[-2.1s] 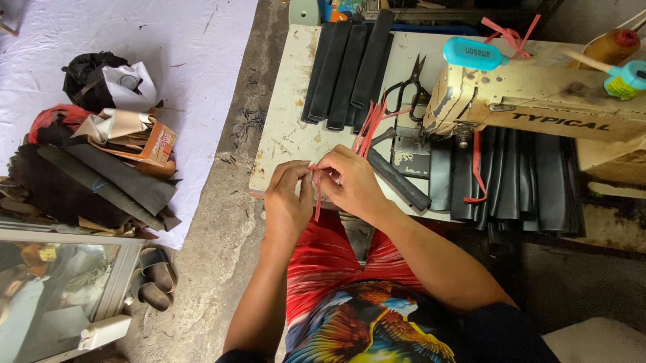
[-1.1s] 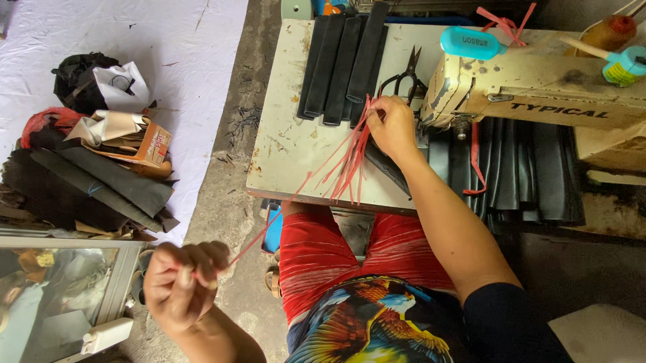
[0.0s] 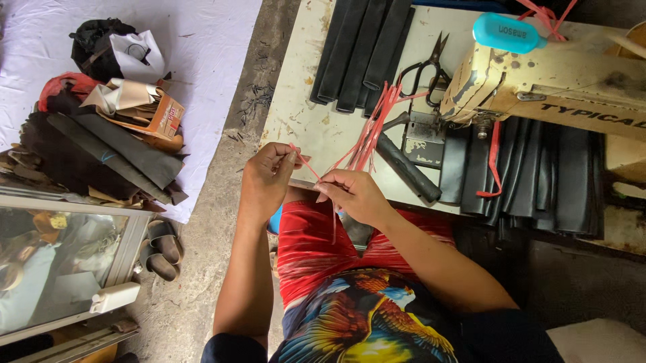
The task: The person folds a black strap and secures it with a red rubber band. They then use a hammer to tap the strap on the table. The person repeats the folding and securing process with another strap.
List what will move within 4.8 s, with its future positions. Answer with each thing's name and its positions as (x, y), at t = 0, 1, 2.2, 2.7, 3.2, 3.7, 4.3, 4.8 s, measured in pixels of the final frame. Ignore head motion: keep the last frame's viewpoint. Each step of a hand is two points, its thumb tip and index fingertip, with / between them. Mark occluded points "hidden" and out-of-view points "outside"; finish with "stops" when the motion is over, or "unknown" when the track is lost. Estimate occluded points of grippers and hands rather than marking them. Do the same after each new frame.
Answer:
bunch of red plastic strips: (373, 129) (382, 122) outside (455, 42) (432, 66) stops
single red plastic strip: (319, 179) hidden (375, 131) (375, 131) (375, 131) (375, 135) hidden hidden
left hand: (293, 154)/(300, 153) (395, 181)/(356, 131) outside (437, 85)/(422, 69) (371, 153)/(362, 138) (359, 144)/(361, 143) (419, 39)/(427, 34) (364, 87)/(359, 86)
right hand: (319, 187)/(316, 190) (396, 230)/(389, 229) (407, 227)/(401, 230) (407, 229)/(404, 226) (384, 225)/(382, 224) (385, 221)/(379, 211) (400, 227)/(392, 222) (416, 195)/(414, 191)

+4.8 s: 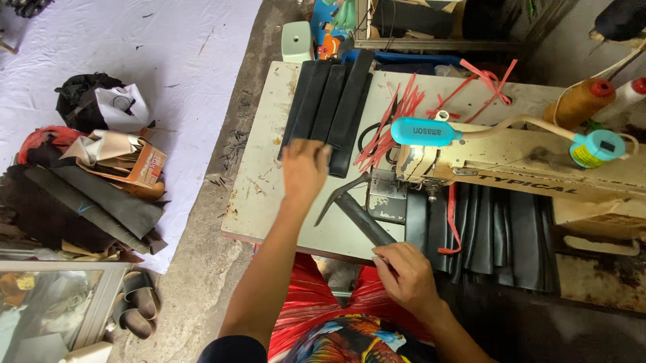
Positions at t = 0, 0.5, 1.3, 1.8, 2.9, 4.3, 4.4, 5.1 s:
black leather strap: (310, 104) (300, 108) (262, 200) (253, 225) (271, 212) (273, 210) stops
left hand: (326, 148)/(322, 146) (262, 158)/(262, 144) (194, 232)/(195, 224) (205, 226)/(210, 221) (267, 253)/(250, 210) (259, 263)/(259, 215) (259, 264)/(259, 216) (258, 246)/(258, 212)
right hand: (376, 257)/(374, 252) (365, 259)/(366, 250) (278, 242)/(292, 200) (289, 242)/(286, 232) (254, 256)/(249, 211) (252, 263)/(253, 209) (252, 264)/(254, 210) (277, 220)/(275, 198)

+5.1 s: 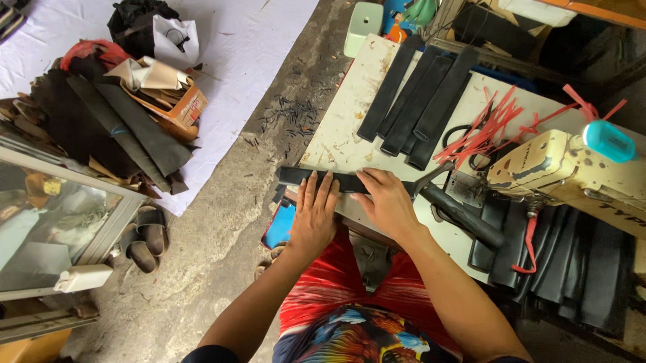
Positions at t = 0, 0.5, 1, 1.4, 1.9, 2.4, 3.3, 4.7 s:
left hand: (324, 215)/(336, 182) (327, 219)/(336, 180) (327, 220)/(337, 180) (327, 218)/(333, 180) (328, 220)/(331, 179) (330, 229)/(331, 181) (323, 212)/(328, 179) (325, 208)/(331, 177)
right hand: (352, 195)/(355, 172) (351, 190)/(353, 174) (352, 186)/(354, 175) (351, 183)/(353, 180) (345, 183)/(346, 177) (342, 181)/(344, 180) (342, 190)/(343, 189) (339, 193)/(337, 190)

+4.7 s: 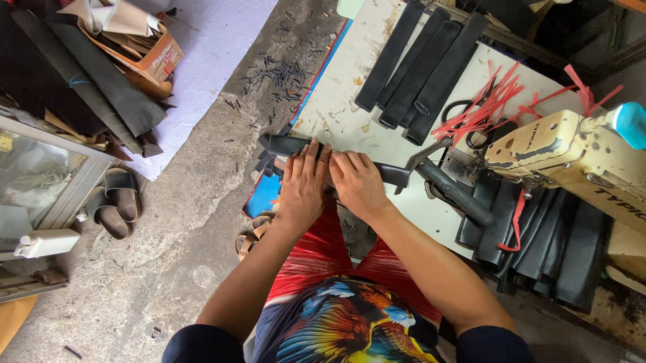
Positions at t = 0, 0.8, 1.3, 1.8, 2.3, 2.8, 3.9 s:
black leather strap: (334, 157) (334, 157) (331, 157) (334, 159) (336, 161) (346, 173) (361, 197)
left hand: (317, 179)/(326, 146) (314, 177)/(326, 144) (316, 178)/(326, 145) (325, 180)/(334, 146) (335, 157)/(329, 150) (341, 174)/(338, 167) (355, 197)/(359, 195)
right hand: (335, 163)/(333, 161) (351, 164)/(341, 160) (342, 166)/(335, 162) (339, 185)/(342, 168) (322, 221)/(342, 171) (354, 177)/(356, 154) (373, 211)/(372, 198)

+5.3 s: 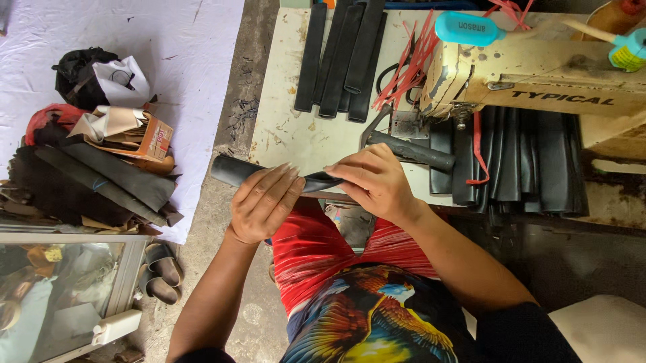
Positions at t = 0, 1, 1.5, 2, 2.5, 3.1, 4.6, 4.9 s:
black leather strap: (311, 182) (325, 196) (327, 208) (330, 210) (314, 180) (311, 164) (296, 160) (299, 162)
left hand: (296, 190)/(305, 183) (316, 203)/(323, 193) (316, 214)/(327, 199) (321, 212)/(330, 206) (305, 168)/(308, 176) (306, 155)/(304, 152) (311, 186)/(291, 154) (318, 191)/(290, 155)
right hand: (337, 177)/(331, 171) (333, 204)/(333, 201) (335, 221)/(331, 212) (339, 215)/(335, 208) (337, 179)/(339, 163) (329, 186)/(320, 164) (308, 215)/(302, 163) (318, 223)/(311, 171)

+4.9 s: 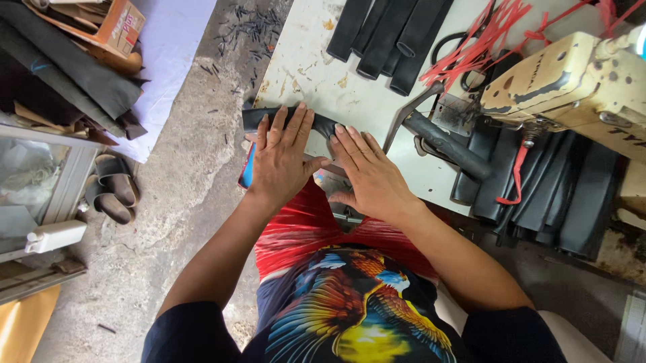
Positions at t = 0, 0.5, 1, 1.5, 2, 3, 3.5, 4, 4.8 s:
black leather strap: (320, 124) (326, 112) (324, 107) (311, 101) (313, 102) (324, 113) (327, 113) (320, 107) (310, 106)
hammer with black handle: (441, 141) (441, 141) (441, 141) (441, 141) (441, 141) (441, 141) (430, 132) (372, 124) (335, 110)
left hand: (333, 164)/(311, 112) (346, 136)/(315, 86) (348, 130)/(311, 86) (319, 139)/(299, 92) (320, 132)/(309, 95) (334, 124)/(318, 94) (346, 132)/(318, 92) (343, 133)/(309, 88) (342, 138)/(282, 81)
right hand: (325, 201)/(332, 139) (341, 209)/(344, 159) (340, 175)/(350, 144) (312, 182)/(323, 105) (306, 170)/(318, 96) (317, 215)/(334, 144) (428, 150)/(440, 125) (374, 142)/(373, 140) (337, 123)/(347, 120)

